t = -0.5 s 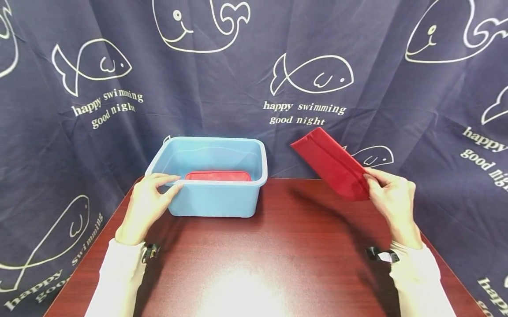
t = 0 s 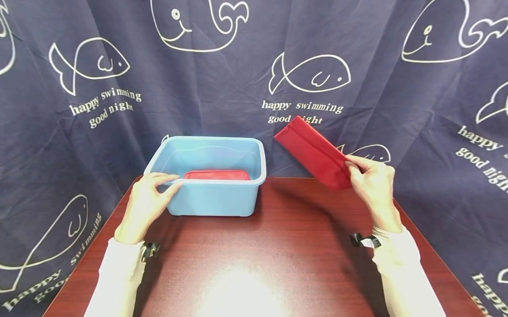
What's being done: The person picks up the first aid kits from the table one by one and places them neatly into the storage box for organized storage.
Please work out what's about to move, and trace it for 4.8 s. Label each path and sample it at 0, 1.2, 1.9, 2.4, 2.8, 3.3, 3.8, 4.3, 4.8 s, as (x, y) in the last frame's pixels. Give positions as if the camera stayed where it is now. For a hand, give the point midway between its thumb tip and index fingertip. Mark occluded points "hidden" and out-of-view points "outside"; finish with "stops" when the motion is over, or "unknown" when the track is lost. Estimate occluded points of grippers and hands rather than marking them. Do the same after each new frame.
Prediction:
red first aid pouch: (314, 152) (272, 130) (232, 126) (217, 127) (214, 136) (217, 140) (216, 176) stops
right hand: (353, 158) (310, 133) (269, 124) (252, 123) (247, 128) (247, 131) (243, 140) (256, 142) (279, 144)

